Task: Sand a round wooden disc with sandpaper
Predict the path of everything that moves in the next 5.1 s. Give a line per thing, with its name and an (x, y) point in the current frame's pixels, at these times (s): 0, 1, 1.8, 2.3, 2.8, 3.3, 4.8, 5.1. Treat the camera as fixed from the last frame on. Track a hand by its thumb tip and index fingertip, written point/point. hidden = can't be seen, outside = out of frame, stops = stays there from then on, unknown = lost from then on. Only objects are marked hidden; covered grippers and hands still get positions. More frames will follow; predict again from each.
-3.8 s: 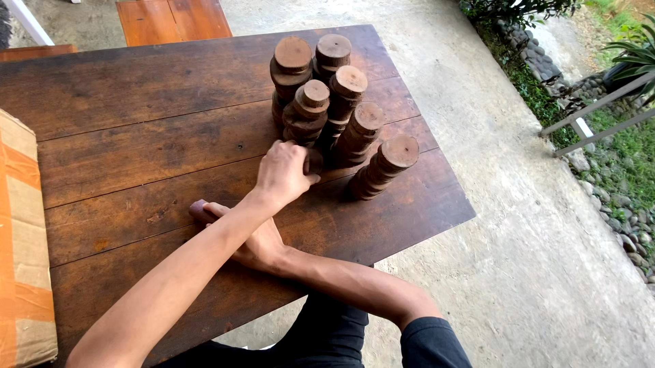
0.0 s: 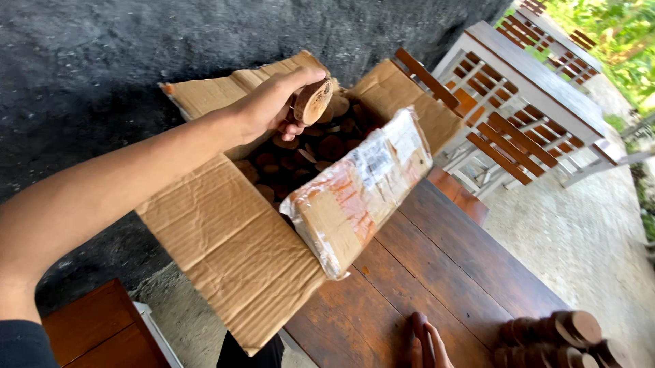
light wooden disc with a dark knot: (314, 102) outside (434, 331) (427, 334) (427, 335) (431, 335) stops
maroon sandpaper roll: (418, 332) (440, 345) (477, 357) (470, 354) (454, 350) (457, 346) (459, 343) (450, 344)
left hand: (324, 73)/(317, 105) outside (442, 308)/(440, 344) (435, 314)/(435, 348) (435, 317)/(431, 347) (443, 313)/(438, 344) (436, 316)/(428, 348) (439, 320)/(434, 342)
right hand: (419, 343)/(424, 325) (433, 357)/(446, 337) (469, 364)/(484, 345) (462, 358)/(474, 342) (448, 358)/(458, 340) (452, 356)/(461, 338) (456, 354)/(464, 334) (449, 356)/(454, 337)

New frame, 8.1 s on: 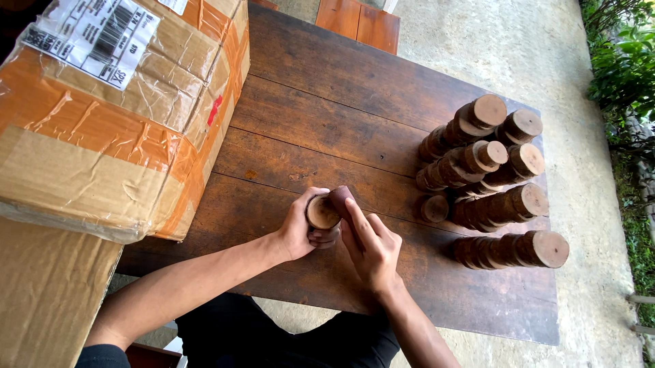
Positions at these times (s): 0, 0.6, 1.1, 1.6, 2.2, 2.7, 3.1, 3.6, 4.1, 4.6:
maroon sandpaper roll: (346, 210) (331, 224) (328, 227) (332, 224) (327, 231) (334, 227) (330, 234) stops
right hand: (348, 222)/(347, 202) (332, 238)/(329, 219) (331, 244)/(327, 224) (334, 239)/(332, 220) (331, 247)/(326, 229) (338, 242)/(336, 223) (334, 250)/(331, 233) stops

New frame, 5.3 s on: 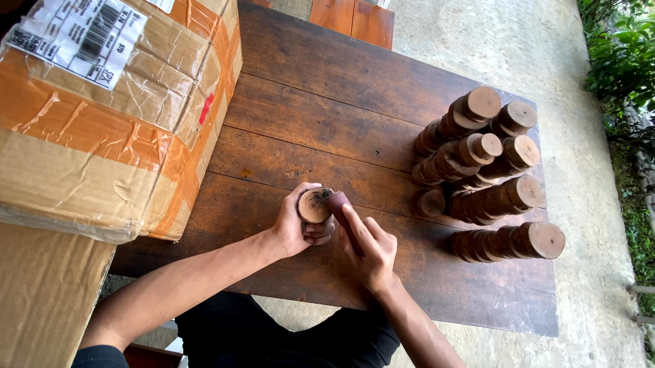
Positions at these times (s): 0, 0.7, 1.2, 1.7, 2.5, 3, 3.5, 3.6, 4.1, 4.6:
maroon sandpaper roll: (344, 217) (320, 230) (320, 229) (320, 227) (330, 218) (325, 217) (320, 224) stops
right hand: (345, 227)/(344, 208) (326, 245)/(321, 228) (324, 244)/(320, 227) (326, 244)/(320, 226) (332, 230)/(331, 210) (327, 234)/(325, 213) (321, 239)/(318, 220) (318, 243)/(313, 225) (318, 242)/(313, 223) (320, 234)/(317, 215)

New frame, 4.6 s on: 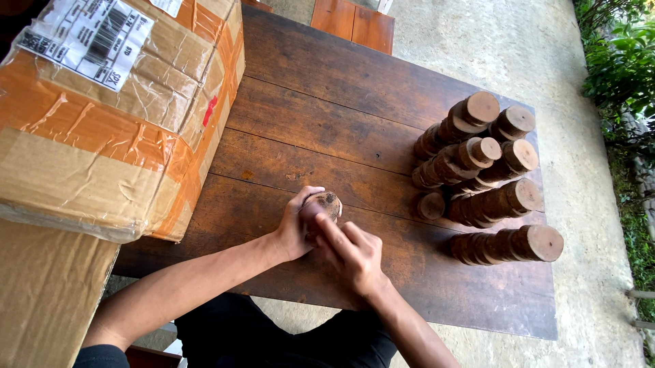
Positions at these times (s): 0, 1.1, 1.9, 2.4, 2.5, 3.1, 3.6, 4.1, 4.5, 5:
maroon sandpaper roll: (318, 223) (340, 206) (316, 219) (329, 215) (341, 205) (325, 215) (322, 219) (318, 222) (326, 217) (319, 225)
right hand: (322, 236)/(319, 217) (340, 216)/(341, 194) (320, 237)/(316, 214) (331, 227)/(329, 205) (341, 218)/(341, 195) (325, 233)/(324, 211) (324, 235)/(321, 212) (320, 239)/(316, 220) (327, 231)/(325, 210) (321, 243)/(317, 225)

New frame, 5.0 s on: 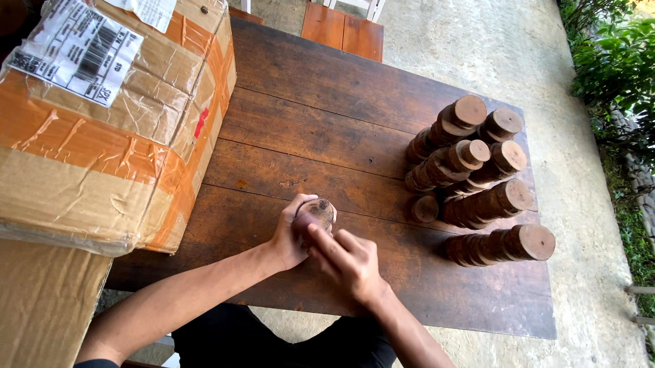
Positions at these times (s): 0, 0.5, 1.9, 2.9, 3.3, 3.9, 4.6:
light wooden disc with a dark knot: (317, 214) (317, 213) (314, 213) (313, 213) (312, 203) (430, 206) (448, 213)
maroon sandpaper roll: (312, 231) (315, 231) (325, 228) (330, 232) (344, 225) (345, 239) (353, 217)
left hand: (316, 188)/(323, 213) (314, 193)/(319, 217) (315, 190)/(325, 219) (316, 189)/(327, 219) (309, 178)/(322, 209) (433, 227)/(429, 191) (450, 230)/(437, 202)
right hand: (315, 249)/(310, 231) (319, 248)/(313, 230) (329, 245)/(325, 223) (332, 246)/(331, 226) (341, 234)/(343, 208) (340, 239)/(347, 238) (353, 240)/(350, 215)

